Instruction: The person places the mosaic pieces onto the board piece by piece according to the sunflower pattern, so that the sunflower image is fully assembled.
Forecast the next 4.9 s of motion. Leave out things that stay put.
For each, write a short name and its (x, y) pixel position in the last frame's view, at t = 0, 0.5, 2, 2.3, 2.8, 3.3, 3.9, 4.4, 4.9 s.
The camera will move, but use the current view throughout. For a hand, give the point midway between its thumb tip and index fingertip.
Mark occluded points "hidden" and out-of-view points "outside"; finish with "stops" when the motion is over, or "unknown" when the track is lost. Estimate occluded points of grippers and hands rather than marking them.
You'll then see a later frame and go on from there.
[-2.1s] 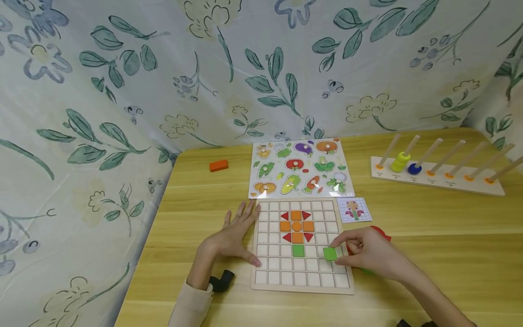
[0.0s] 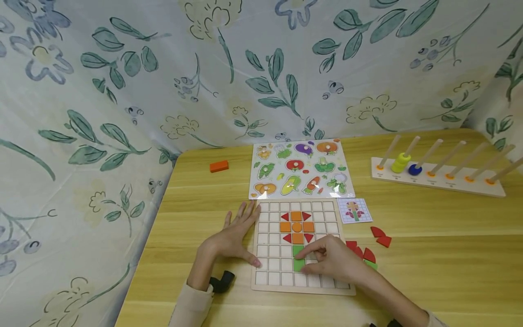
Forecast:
red quarter-circle tile: (351, 244) (351, 244) (352, 247) (356, 246) (357, 245) (361, 247) (367, 251) (367, 249) (365, 242)
red quarter-circle tile: (369, 255) (369, 255) (369, 255) (369, 255) (369, 255) (369, 255) (378, 260) stops
right hand: (304, 267) (346, 247) (355, 248) (358, 246) (359, 245) (364, 246) (372, 250) (370, 247) (370, 246)

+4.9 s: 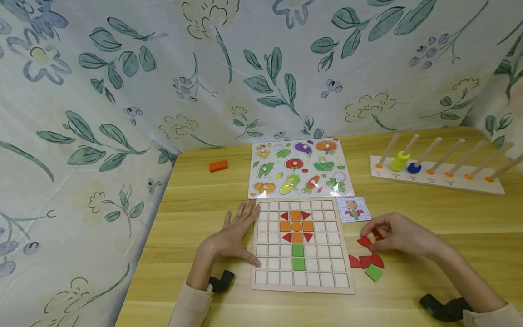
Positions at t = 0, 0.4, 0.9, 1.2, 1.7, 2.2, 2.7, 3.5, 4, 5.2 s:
red quarter-circle tile: (364, 241) (366, 241) (364, 240) (360, 240) (349, 236) (314, 249) stops
right hand: (370, 245) (374, 245) (368, 240) (365, 241) (355, 239) (320, 252) (317, 253) (324, 248) (377, 231) (372, 235)

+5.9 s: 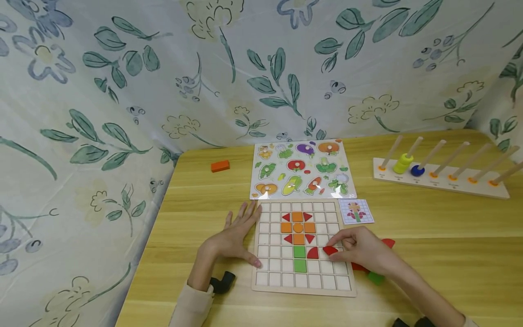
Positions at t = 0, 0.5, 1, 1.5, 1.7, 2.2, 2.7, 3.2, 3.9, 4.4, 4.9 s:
right hand: (332, 253) (331, 253) (328, 254) (334, 255) (335, 256) (332, 252) (329, 254) (333, 252) (394, 241) (386, 246) (381, 243)

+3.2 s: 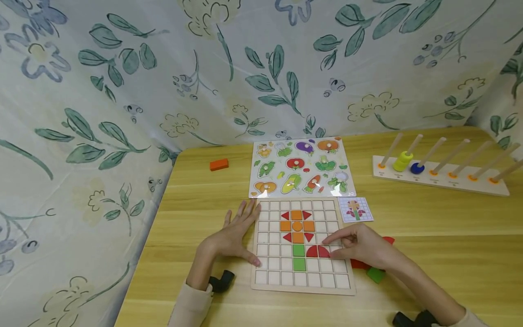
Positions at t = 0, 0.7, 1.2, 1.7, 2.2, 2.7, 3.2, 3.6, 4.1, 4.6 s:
red quarter-circle tile: (389, 240) (387, 241) (381, 243) (378, 239) (381, 239) (384, 245) (380, 246) (378, 249) (374, 247) (319, 263)
right hand: (332, 251) (393, 240) (386, 244) (380, 241) (384, 237) (388, 245) (382, 249) (380, 252) (372, 250) (319, 270)

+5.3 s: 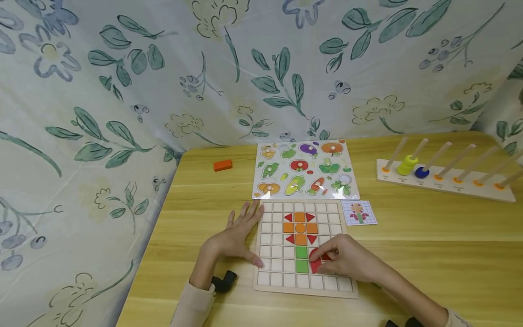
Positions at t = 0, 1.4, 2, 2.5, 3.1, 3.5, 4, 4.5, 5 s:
green square tile: hidden (378, 279) (372, 271) (374, 274) (351, 268) (311, 278) (305, 281) stops
right hand: (316, 268) (385, 282) (379, 273) (381, 276) (359, 272) (318, 283) (311, 286) stops

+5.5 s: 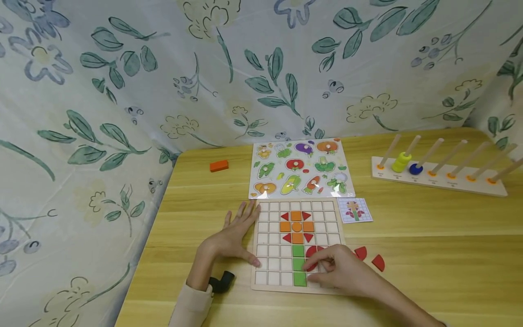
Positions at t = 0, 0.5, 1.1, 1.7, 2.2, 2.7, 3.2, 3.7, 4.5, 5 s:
red quarter-circle tile: (361, 253) (361, 253) (360, 253) (363, 252) (360, 250) (362, 250) (334, 247) (288, 249) (284, 251) (284, 250)
right hand: (311, 278) (364, 252) (366, 254) (366, 253) (363, 253) (363, 253) (335, 249) (289, 252) stops

